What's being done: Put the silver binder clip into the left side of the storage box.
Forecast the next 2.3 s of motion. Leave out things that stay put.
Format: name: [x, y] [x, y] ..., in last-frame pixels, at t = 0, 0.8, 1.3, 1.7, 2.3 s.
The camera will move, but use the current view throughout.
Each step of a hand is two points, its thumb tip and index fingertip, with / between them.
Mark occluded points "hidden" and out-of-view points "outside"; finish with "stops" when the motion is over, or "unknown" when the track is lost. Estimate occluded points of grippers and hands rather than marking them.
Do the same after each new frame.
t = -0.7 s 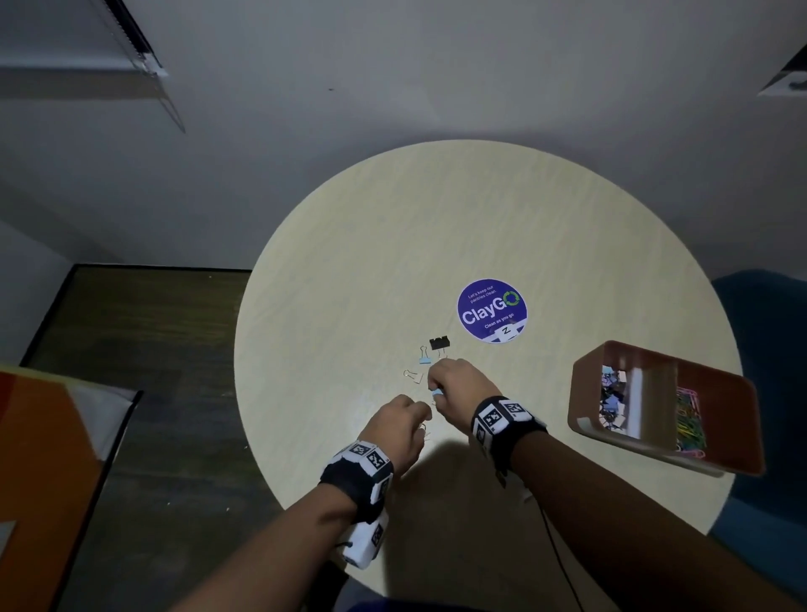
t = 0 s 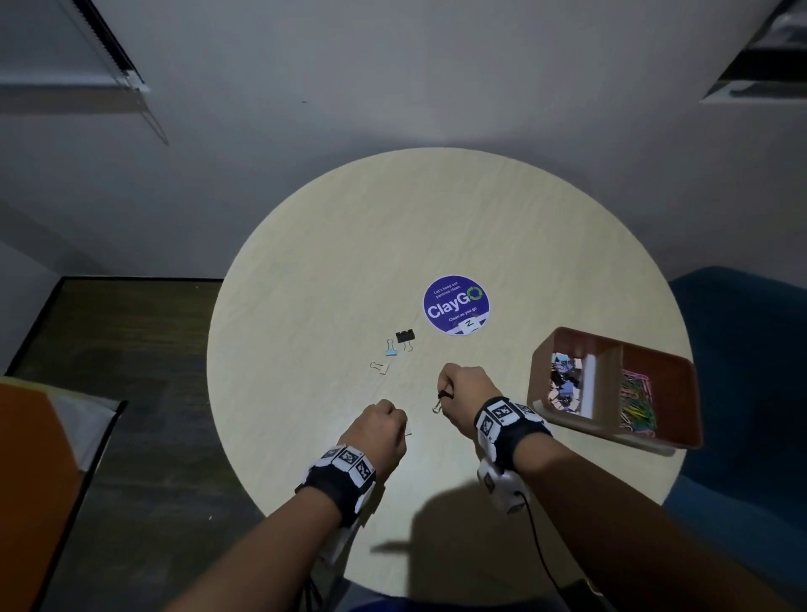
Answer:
large black binder clip: [405, 337] [405, 337] [405, 337] [415, 344] [431, 354]
left hand: [398, 426]/[402, 426] [567, 377]/[573, 357] [411, 367]/[411, 359] [373, 382]/[379, 383] [378, 377]/[386, 365]
right hand: [452, 395]/[443, 392] [598, 364]/[588, 358] [497, 343]/[486, 338] [418, 351]/[399, 336] [437, 356]/[429, 344]

